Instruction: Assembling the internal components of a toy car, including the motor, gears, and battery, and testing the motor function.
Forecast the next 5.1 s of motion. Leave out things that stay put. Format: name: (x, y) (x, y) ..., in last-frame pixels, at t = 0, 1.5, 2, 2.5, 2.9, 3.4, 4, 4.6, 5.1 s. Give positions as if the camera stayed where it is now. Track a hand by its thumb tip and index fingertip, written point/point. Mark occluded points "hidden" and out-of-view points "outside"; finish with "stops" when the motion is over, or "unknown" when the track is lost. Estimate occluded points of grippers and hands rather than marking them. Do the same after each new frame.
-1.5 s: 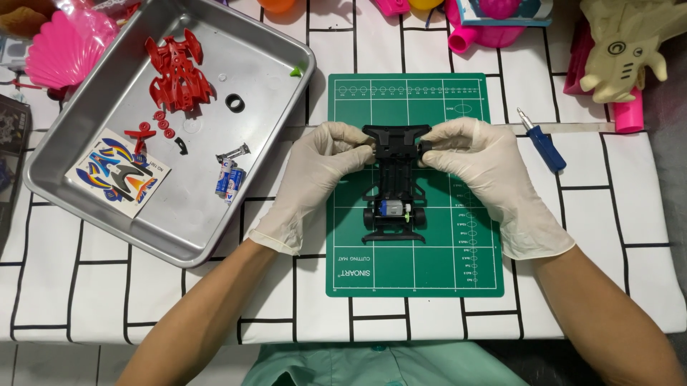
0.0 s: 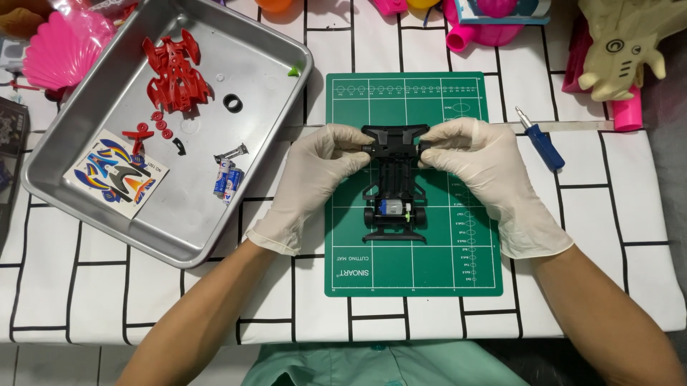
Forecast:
black toy car chassis: (395, 182) (391, 185) (391, 185) (390, 186) (391, 186) (390, 186) (390, 187) (402, 179) (415, 189)
left hand: (375, 158)/(369, 137) (371, 160)/(367, 138) (371, 161)/(367, 139) (371, 161)/(367, 139) (370, 161)/(366, 139) (369, 160)/(365, 139) (369, 161)/(366, 140) (377, 158)/(363, 133) (400, 166)/(387, 140)
right hand: (416, 161)/(423, 136) (410, 161)/(417, 138) (408, 162)/(415, 139) (405, 162)/(413, 141) (404, 158)/(414, 139) (407, 154)/(413, 143) (408, 154)/(414, 144) (412, 148)/(428, 114) (396, 168)/(415, 123)

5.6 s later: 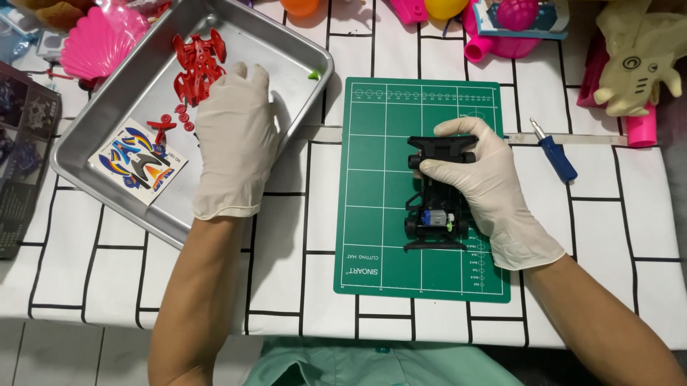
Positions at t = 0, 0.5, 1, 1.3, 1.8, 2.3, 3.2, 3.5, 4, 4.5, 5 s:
black rubber tire: (289, 114) (329, 129) (372, 145) (397, 161) (401, 163) (402, 164) (404, 163) (403, 165) (401, 160) stops
left hand: (265, 97)/(256, 93) (263, 115)/(262, 126) (376, 159)/(380, 132) (401, 175)/(401, 148) (405, 176)/(403, 150) (404, 176)/(401, 149) (409, 174)/(405, 148) (407, 176)/(402, 149) (407, 172)/(400, 144) (402, 167)/(396, 139) (400, 169)/(393, 141)
right hand: (420, 166)/(439, 134) (418, 169)/(438, 136) (420, 166)/(440, 134) (410, 172)/(436, 135) (406, 174)/(430, 137) (404, 174)/(429, 139) (403, 174)/(431, 140) (401, 176)/(428, 141) (400, 170)/(427, 136) (393, 168)/(420, 135) (394, 167)/(421, 136)

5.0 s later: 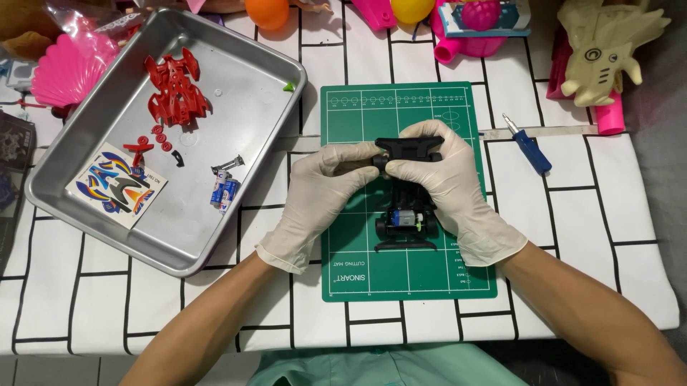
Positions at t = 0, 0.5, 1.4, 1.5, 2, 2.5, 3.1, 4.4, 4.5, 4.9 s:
black toy car chassis: (408, 194) (406, 194) (405, 195) (405, 196) (406, 196) (405, 196) (402, 188) (404, 117) stops
black rubber tire: (379, 161) (378, 161) (378, 162) (378, 162) (378, 163) (378, 164) (379, 152) (385, 78) stops
left hand: (381, 173)/(372, 146) (388, 173)/(376, 145) (384, 174)/(375, 146) (385, 174)/(376, 146) (383, 175)/(373, 150) (384, 175)/(371, 149) (383, 162)/(372, 138) (377, 75)/(378, 65) (378, 78)/(378, 68) (381, 86)/(376, 73)
right hand: (375, 171)/(400, 139) (376, 169)/(402, 136) (377, 174)/(401, 137) (378, 173)/(402, 137) (376, 174)/(399, 140) (374, 174)/(398, 139) (374, 163)/(401, 130) (379, 88)/(403, 52) stops

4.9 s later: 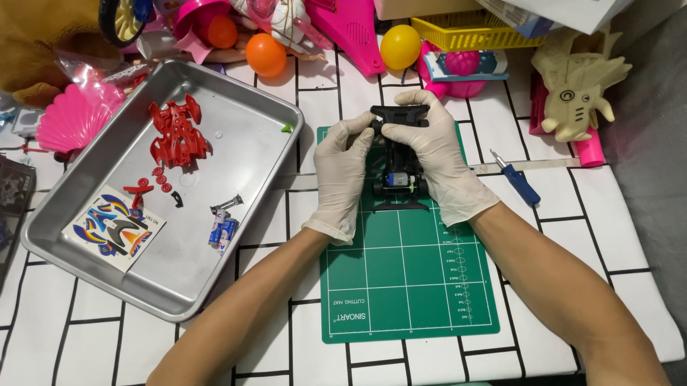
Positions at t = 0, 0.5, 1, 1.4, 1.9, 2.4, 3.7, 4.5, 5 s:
black toy car chassis: (399, 158) (400, 159) (400, 160) (398, 159) (396, 159) (401, 162) (404, 164) (396, 171) (397, 186)
left hand: (374, 127)/(369, 115) (376, 129)/(368, 115) (377, 130)/(368, 117) (375, 128)/(369, 114) (372, 127)/(369, 114) (379, 129)/(375, 120) (385, 130)/(365, 115) (372, 135)/(362, 105) (374, 149)/(383, 133)
right hand: (376, 130)/(395, 99) (373, 132)/(390, 101) (372, 131)/(391, 101) (372, 133)/(391, 101) (377, 133)/(393, 100) (376, 136)/(395, 101) (375, 134)/(393, 100) (389, 122)/(391, 111) (393, 136)/(387, 124)

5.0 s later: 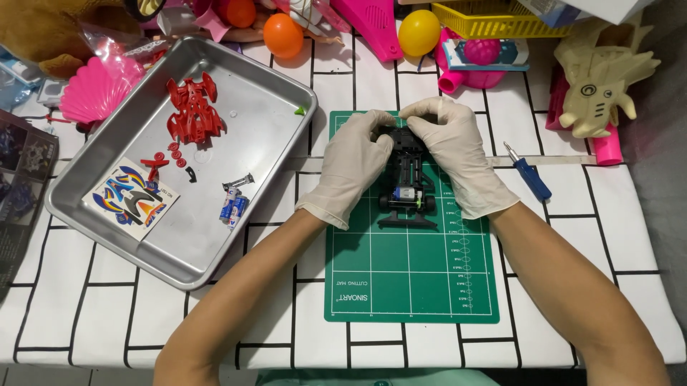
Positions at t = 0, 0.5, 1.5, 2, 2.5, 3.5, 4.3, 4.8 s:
blue and white AA battery: (229, 204) (229, 204) (233, 196) (228, 198) (308, 144) (389, 116) (416, 137) (415, 157)
left hand: (385, 136)/(394, 119) (378, 137)/(384, 120) (235, 213)/(222, 189) (239, 215)/(223, 187) (310, 167)/(317, 131) (396, 114)/(382, 91) (397, 140)/(407, 111) (391, 145)/(408, 117)
right hand: (404, 123)/(399, 111) (403, 126)/(394, 112) (406, 126)/(396, 111) (406, 124)/(396, 109) (409, 119)/(401, 102) (391, 144)/(395, 106) (422, 143)/(419, 122) (423, 164)/(415, 147)

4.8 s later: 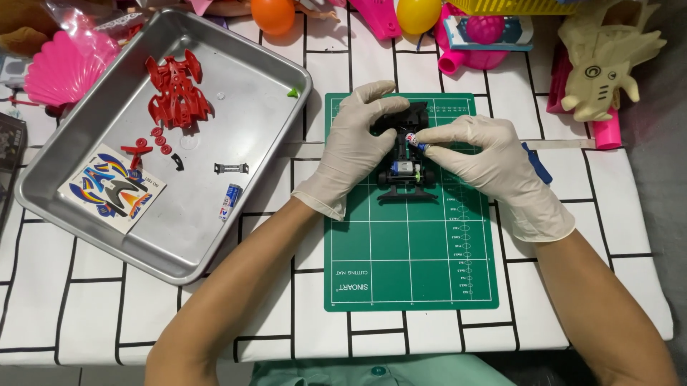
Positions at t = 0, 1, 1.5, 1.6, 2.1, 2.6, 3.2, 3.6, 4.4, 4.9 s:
black toy car chassis: (405, 151) (405, 156) (405, 157) (405, 158) (404, 163) (404, 166) (403, 166) (401, 161) stops
blue and white AA battery: (418, 143) (411, 142) (410, 146) (409, 146) (407, 150) (406, 153) (403, 152) stops
left hand: (391, 130)/(409, 101) (392, 138)/(401, 102) (400, 161)/(405, 100) (400, 164)/(406, 102) (401, 170)/(409, 99) (410, 177)/(399, 85) (401, 170)/(399, 99) (400, 191)/(390, 162) (400, 193)/(399, 169) (404, 192)/(392, 130)
right hand: (426, 150)/(418, 133) (422, 154)/(410, 145) (418, 155)/(409, 150) (419, 157)/(410, 152) (415, 154)/(412, 160) (414, 163)/(412, 161) (411, 159)/(408, 162) (412, 155)/(409, 159) (410, 156)/(410, 157) (407, 163)/(405, 161)

